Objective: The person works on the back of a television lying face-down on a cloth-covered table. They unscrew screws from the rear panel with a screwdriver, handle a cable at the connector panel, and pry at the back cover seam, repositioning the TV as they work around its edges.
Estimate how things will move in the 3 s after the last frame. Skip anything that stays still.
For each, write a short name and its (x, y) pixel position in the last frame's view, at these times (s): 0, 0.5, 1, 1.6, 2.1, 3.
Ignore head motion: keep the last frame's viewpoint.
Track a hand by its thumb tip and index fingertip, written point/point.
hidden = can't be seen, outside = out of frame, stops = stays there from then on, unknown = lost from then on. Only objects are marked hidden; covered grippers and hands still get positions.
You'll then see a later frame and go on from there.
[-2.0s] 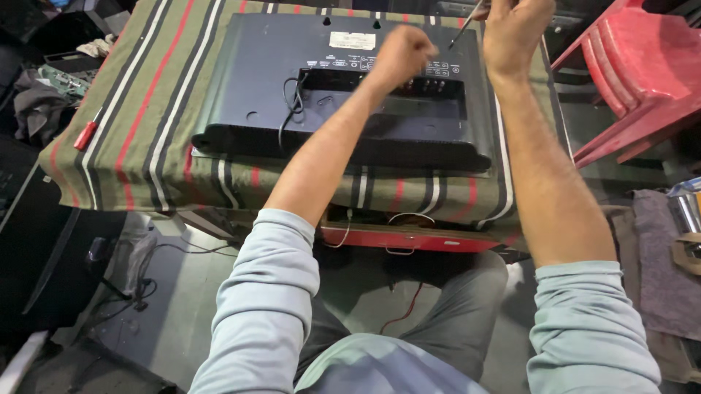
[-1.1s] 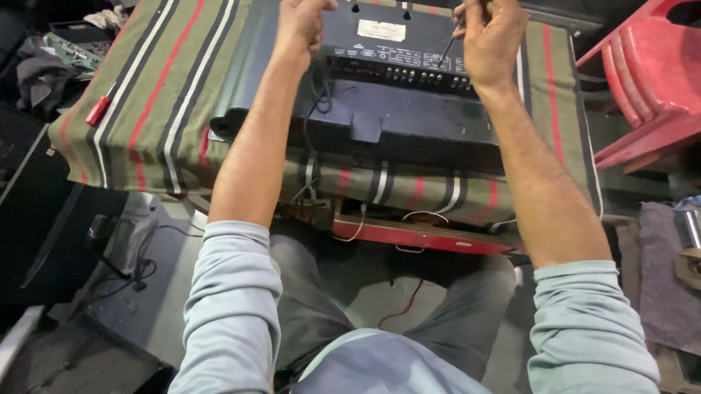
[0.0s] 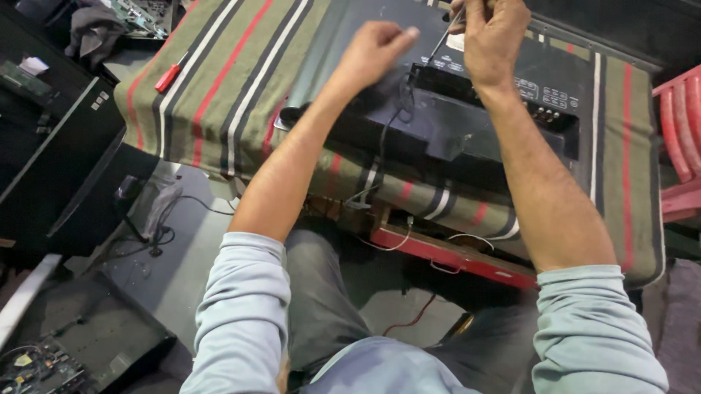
long screwdriver with orange handle: (450, 27) (448, 46) (442, 60) (436, 53) (452, 29) (433, 10)
black power cable: (399, 109) (392, 119) (336, 66) (356, 90) (381, 90) (383, 87)
left hand: (413, 31)/(403, 44) (393, 86)/(385, 84) (325, 8)/(318, 18) (346, 55)/(339, 56) (366, 65)/(359, 57) (369, 68)/(362, 61)
right hand: outside/(456, 3) (464, 6)/(456, 19) (455, 25)/(453, 30) (445, 22)/(444, 27) outside/(461, 3) outside

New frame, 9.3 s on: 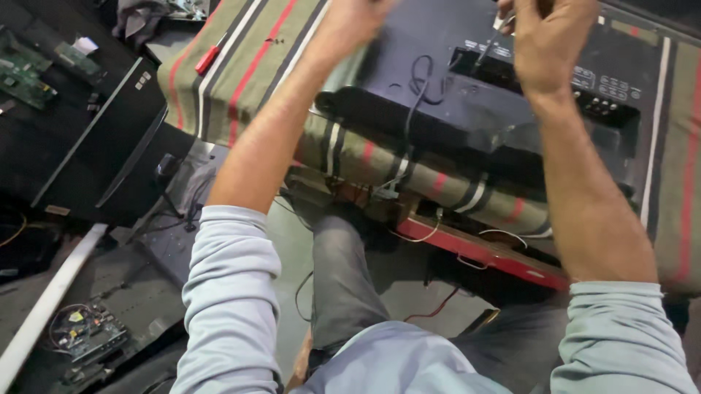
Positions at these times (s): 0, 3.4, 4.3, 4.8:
long screwdriver with orange handle: (498, 30) (475, 23) hidden hidden
right hand: outside outside/(473, 2) unknown

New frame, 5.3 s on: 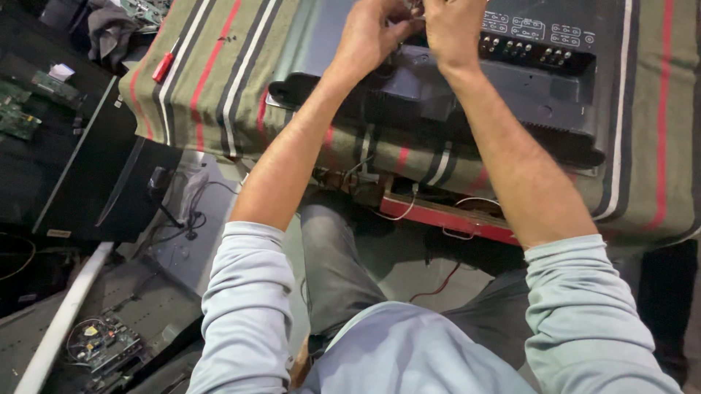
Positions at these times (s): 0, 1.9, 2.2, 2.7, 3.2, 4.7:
long screwdriver with orange handle: (419, 10) (446, 0) (441, 12) (444, 9) (440, 8) (448, 13)
left hand: (415, 26)/(412, 11) outside (246, 1)/(246, 8) (225, 34)/(223, 26) outside/(253, 5) (427, 59)/(424, 48)

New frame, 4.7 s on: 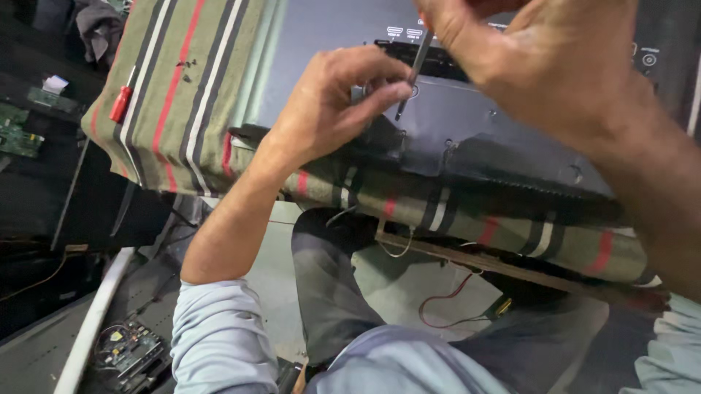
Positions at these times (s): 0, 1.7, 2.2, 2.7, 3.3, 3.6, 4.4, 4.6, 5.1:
long screwdriver with orange handle: (424, 46) (420, 47) (424, 42) (428, 37) (429, 37) (426, 42) (444, 46) (456, 34) outside
left hand: (408, 91)/(405, 75) (427, 91)/(403, 93) (418, 84)/(417, 76) (431, 74)/(420, 72) (423, 80)/(420, 65) (428, 83)/(427, 68) (418, 79)/(425, 63) (431, 77)/(428, 62) (278, 29)/(275, 24)
right hand: (439, 18)/(459, 11) outside/(433, 13) unknown

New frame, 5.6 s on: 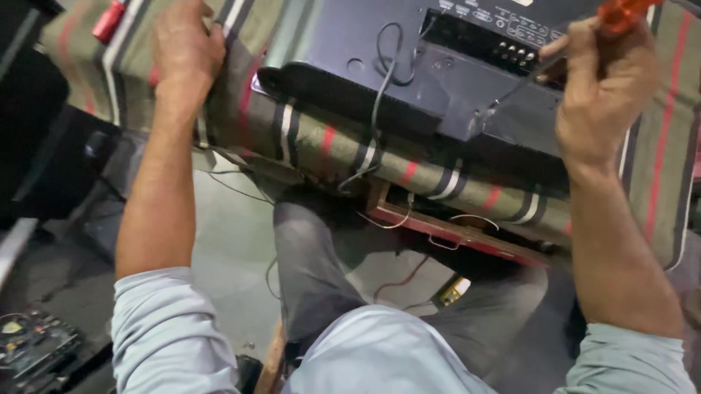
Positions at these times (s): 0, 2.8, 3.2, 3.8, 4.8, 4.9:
long screwdriver with orange handle: (561, 57) hidden (576, 35) (562, 57) (549, 49) (551, 49)
left hand: (212, 28)/(205, 14) (554, 76)/(536, 61) (549, 73)/(526, 63) (536, 83)/(542, 66) (517, 76)/(514, 67) (520, 78)/(516, 67)

